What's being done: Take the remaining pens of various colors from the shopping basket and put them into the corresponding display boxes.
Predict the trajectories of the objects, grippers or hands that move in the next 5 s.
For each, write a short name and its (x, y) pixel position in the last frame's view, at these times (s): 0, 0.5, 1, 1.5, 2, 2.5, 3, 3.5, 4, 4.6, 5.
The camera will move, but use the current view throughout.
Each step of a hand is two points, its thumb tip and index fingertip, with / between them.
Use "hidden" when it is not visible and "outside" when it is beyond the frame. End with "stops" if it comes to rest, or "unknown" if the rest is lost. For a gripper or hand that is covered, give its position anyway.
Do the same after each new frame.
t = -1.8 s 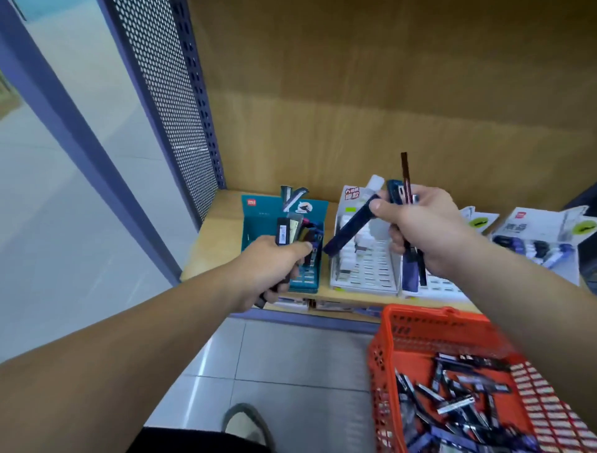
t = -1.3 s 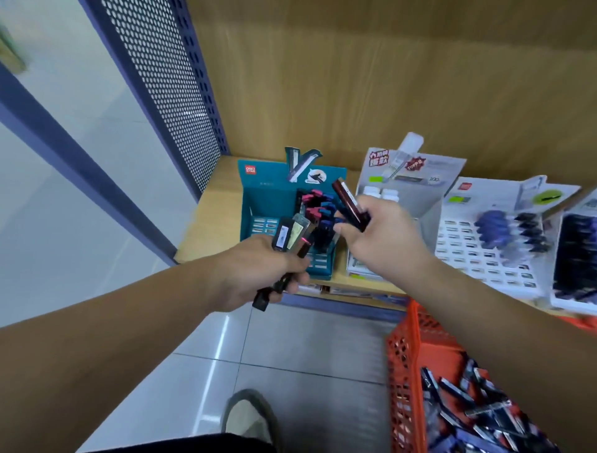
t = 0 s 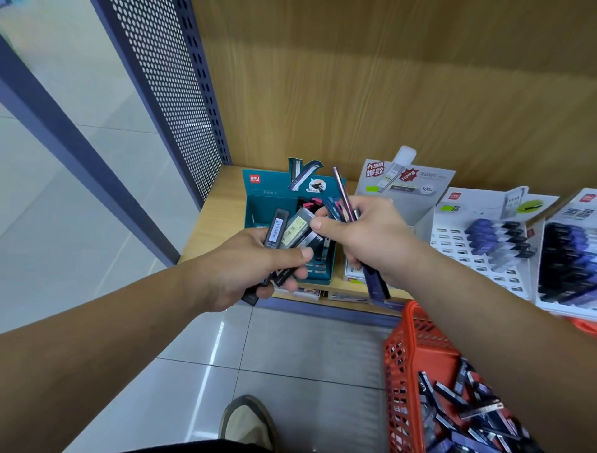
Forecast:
brown-black lead case: (297, 260) (321, 251) (292, 264) (287, 229) (297, 218) (297, 221) (299, 219) (299, 219) (297, 225) hidden hidden
black lead case: hidden hidden (290, 229) (262, 179) hidden hidden hidden hidden hidden (321, 202) (325, 209)
clear lead case with white cap: (296, 230) (301, 218) (279, 219) (256, 166) (291, 172) (300, 180) (312, 188) (310, 186) (312, 200) (314, 193) (292, 184)
black lead case with white label: (275, 232) (280, 221) (257, 221) (243, 178) (279, 189) (284, 195) (295, 198) (288, 196) (292, 209) (296, 196) (269, 188)
dark red lead case: (344, 196) (374, 194) (339, 223) (336, 196) (341, 191) (339, 197) (342, 195) (341, 197) (341, 197) (358, 160) (393, 168)
teal lead case: (335, 211) (361, 208) (329, 231) (328, 209) hidden hidden hidden hidden hidden (344, 170) (380, 181)
purple HB lead case: (375, 282) (383, 288) (371, 310) (368, 285) hidden hidden hidden hidden hidden (387, 249) (410, 266)
slim black lead case: hidden (395, 288) (384, 310) hidden hidden hidden hidden hidden hidden (400, 241) (426, 259)
black HB lead case: (251, 295) (254, 292) (228, 292) hidden hidden hidden hidden hidden hidden (261, 261) (249, 260)
left hand: (311, 251)/(303, 259) (320, 244)/(312, 249) (296, 246)/(280, 257) (270, 201)/(265, 197) (285, 205)/(288, 202) (288, 208)/(287, 207) (292, 208)/(293, 210) (289, 204)/(290, 205) (288, 215)/(293, 214) (328, 223)/(302, 233) (311, 203)/(309, 213)
right hand: (316, 215)/(323, 219) (338, 211)/(341, 216) (311, 241)/(316, 249) (312, 209)/(319, 226) (330, 207)/(344, 219) (326, 213)/(342, 222) (324, 214)/(341, 219) (323, 218)/(341, 221) (323, 218)/(342, 221) (321, 188)/(333, 191) (357, 194)/(361, 195)

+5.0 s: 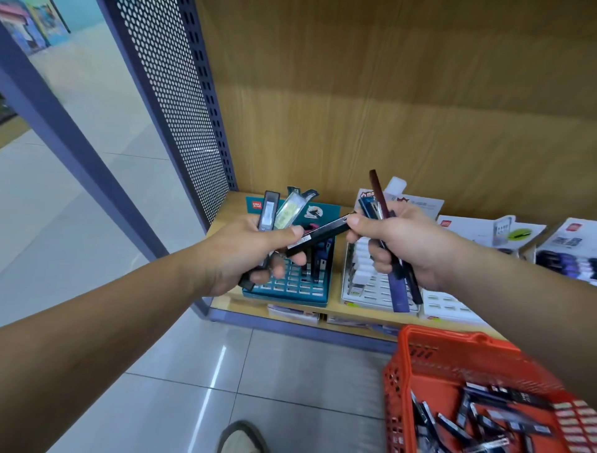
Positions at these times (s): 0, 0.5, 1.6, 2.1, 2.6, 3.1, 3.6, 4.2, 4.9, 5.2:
black lead case: (318, 234) (304, 235) (286, 247) (290, 248) hidden hidden hidden hidden hidden hidden
clear lead case with white cap: (288, 212) (273, 225) (259, 245) (262, 247) (276, 259) (356, 235) (429, 235) (395, 251) (382, 262) (380, 263)
black lead case with white label: (268, 215) (254, 231) (248, 246) (249, 248) (250, 239) (303, 204) (405, 185) (364, 217) (348, 265) (353, 260)
dark red lead case: (380, 199) (352, 196) (295, 221) (295, 220) (298, 208) (405, 215) (465, 234) (416, 222) (395, 244) (394, 244)
teal lead case: (368, 210) (344, 208) hidden hidden hidden (398, 228) (457, 244) (412, 236) hidden hidden
purple HB lead case: (397, 290) (383, 276) hidden hidden hidden (452, 303) (503, 338) hidden hidden hidden
slim black lead case: (412, 283) (396, 284) hidden hidden hidden (465, 300) (513, 324) hidden hidden hidden
black HB lead case: (247, 281) (244, 291) hidden hidden (230, 294) (285, 270) (304, 276) (327, 282) (300, 303) (299, 305)
left hand: (305, 229)/(304, 238) (291, 235)/(290, 253) (269, 254)/(266, 258) (270, 258)/(267, 260) (275, 245)/(272, 255) (326, 218)/(328, 223) (438, 201)/(420, 212) (379, 216)/(370, 246) (362, 255)/(352, 281) (352, 281)/(354, 286)
right hand: (348, 221)/(352, 223) (327, 223)/(331, 220) (291, 237)/(304, 242) (294, 240)/(305, 241) (284, 229)/(297, 234) (379, 240)/(384, 245) (434, 245)/(434, 257) (394, 248)/(415, 246) (384, 266)/(404, 266) (378, 270)/(396, 266)

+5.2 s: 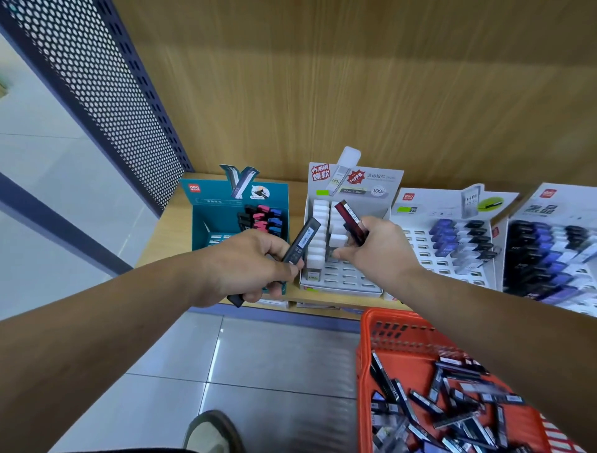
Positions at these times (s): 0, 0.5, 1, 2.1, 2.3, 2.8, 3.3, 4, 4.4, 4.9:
black lead case with white label: (298, 245) (294, 248) (316, 246) (182, 211) (173, 218) (183, 217) (199, 243) (193, 248) (196, 245) (200, 245)
dark red lead case: (352, 222) (334, 207) (373, 197) (238, 229) (231, 240) (240, 236) (254, 248) stops
teal lead case: hidden hidden (367, 219) (289, 223) (296, 218) (306, 204) (279, 216) (257, 229) (260, 239) (258, 238)
purple HB lead case: hidden (393, 288) (380, 293) (331, 302) (330, 292) (331, 293) hidden hidden hidden hidden
slim black lead case: hidden hidden (398, 272) (342, 293) (341, 288) (342, 280) hidden hidden hidden hidden
black HB lead case: (236, 299) (206, 297) (230, 300) (163, 294) (156, 300) (169, 297) (157, 315) (144, 320) (147, 318) (152, 317)
left hand: (297, 268)/(300, 273) (278, 252)/(275, 268) (301, 276)/(315, 267) (205, 216)/(208, 239) (197, 227)/(196, 247) (206, 223)/(212, 238) (216, 254)/(214, 273) (208, 262)/(208, 275) (212, 262)/(212, 271) (215, 261)/(215, 268)
right hand: (335, 252)/(354, 247) (309, 223)/(317, 234) (336, 198)/(331, 217) (261, 236)/(273, 247) (267, 241)/(258, 227) (273, 240)/(266, 229) (266, 224)/(266, 231) (249, 238)/(258, 239) (253, 244)/(254, 241) (251, 241)/(250, 234)

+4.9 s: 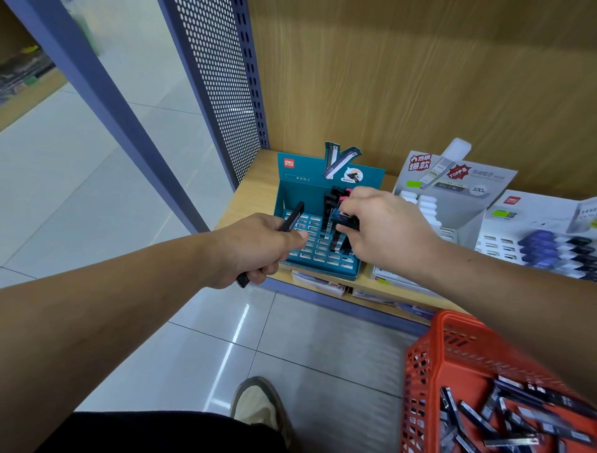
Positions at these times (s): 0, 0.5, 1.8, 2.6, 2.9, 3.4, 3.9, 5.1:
black lead case with white label: (292, 219) (294, 220) (309, 235) (433, 217) (477, 225) (455, 200) (422, 192) (311, 225)
teal lead case: (347, 220) (344, 226) (375, 207) (544, 216) (563, 217) (536, 214) (445, 237) (368, 231)
purple HB lead case: hidden hidden hidden (485, 273) (512, 250) (433, 214) (406, 192) (322, 224)
slim black lead case: hidden hidden hidden (524, 261) (537, 259) (563, 300) hidden hidden
black HB lead case: (243, 279) (244, 280) (257, 276) (363, 282) (415, 293) (381, 274) (347, 269) hidden
left hand: (306, 236)/(301, 243) (308, 237)/(303, 246) (322, 237)/(323, 248) (441, 251)/(432, 252) (518, 268)/(494, 268) (473, 219)/(446, 251) (432, 217)/(420, 244) (339, 238)/(309, 251)
right hand: (341, 223)/(339, 216) (342, 230)/(344, 227) (354, 218)/(359, 221) (496, 179)/(487, 180) (518, 180)/(503, 171) (467, 222)/(474, 231) (410, 258)/(430, 252) (367, 229)/(371, 229)

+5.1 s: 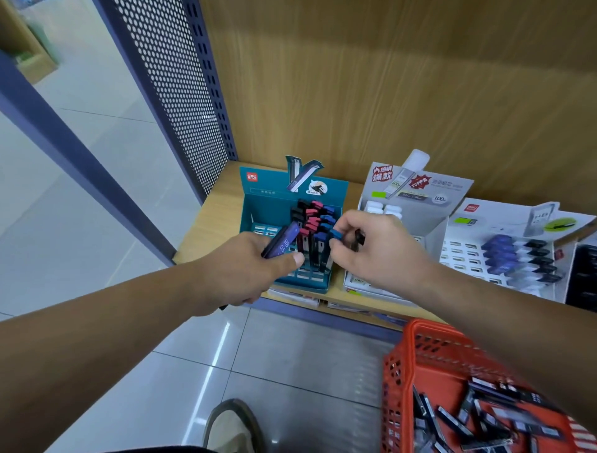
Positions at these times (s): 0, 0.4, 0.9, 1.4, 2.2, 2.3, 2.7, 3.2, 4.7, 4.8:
black lead case with white label: (274, 241) (270, 249) (271, 248) (277, 244) (264, 187) (261, 186) (257, 171) (268, 181) (299, 203) (298, 199)
teal lead case: (333, 245) (323, 255) (320, 262) (322, 261) hidden hidden hidden hidden hidden hidden
purple HB lead case: (285, 240) (281, 248) (282, 248) (288, 245) (278, 192) (275, 191) (263, 179) (274, 187) (305, 208) (304, 204)
slim black lead case: hidden hidden hidden (384, 274) (328, 227) (324, 227) (277, 220) (278, 224) (290, 235) (290, 236)
left hand: (303, 254)/(273, 269) (299, 264)/(280, 277) (299, 264)/(277, 276) (308, 264)/(287, 276) (303, 225)/(299, 212) (300, 222)/(296, 213) (270, 198)/(272, 193) (274, 205)/(274, 201) (299, 221)/(302, 218) (297, 225)/(300, 218)
right hand: (333, 242)/(338, 242) (326, 250)/(330, 252) (326, 258)/(330, 260) (333, 196)/(329, 224) (342, 245)/(345, 239) (335, 246)/(342, 240) (328, 230)/(332, 218) (313, 232)/(307, 222) (316, 240)/(317, 221) (316, 239)/(316, 219)

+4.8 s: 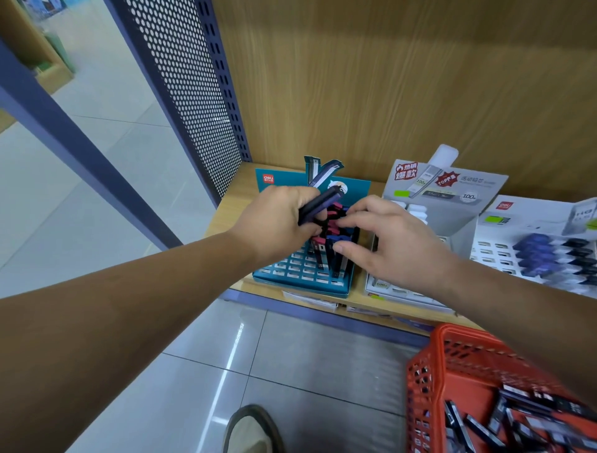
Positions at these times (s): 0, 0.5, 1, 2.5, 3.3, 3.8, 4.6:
black lead case with white label: (317, 201) (296, 200) (308, 204) (400, 220) outside outside outside
purple HB lead case: (323, 205) (304, 205) (313, 208) (452, 245) outside outside outside
black HB lead case: hidden hidden hidden (312, 282) (573, 276) outside outside
left hand: (316, 227)/(319, 221) (309, 229)/(307, 219) (309, 234)/(309, 226) (393, 251)/(392, 254) outside outside outside
right hand: (337, 243)/(336, 220) (322, 240)/(325, 234) (328, 244)/(331, 237) (482, 198)/(455, 200) outside outside outside

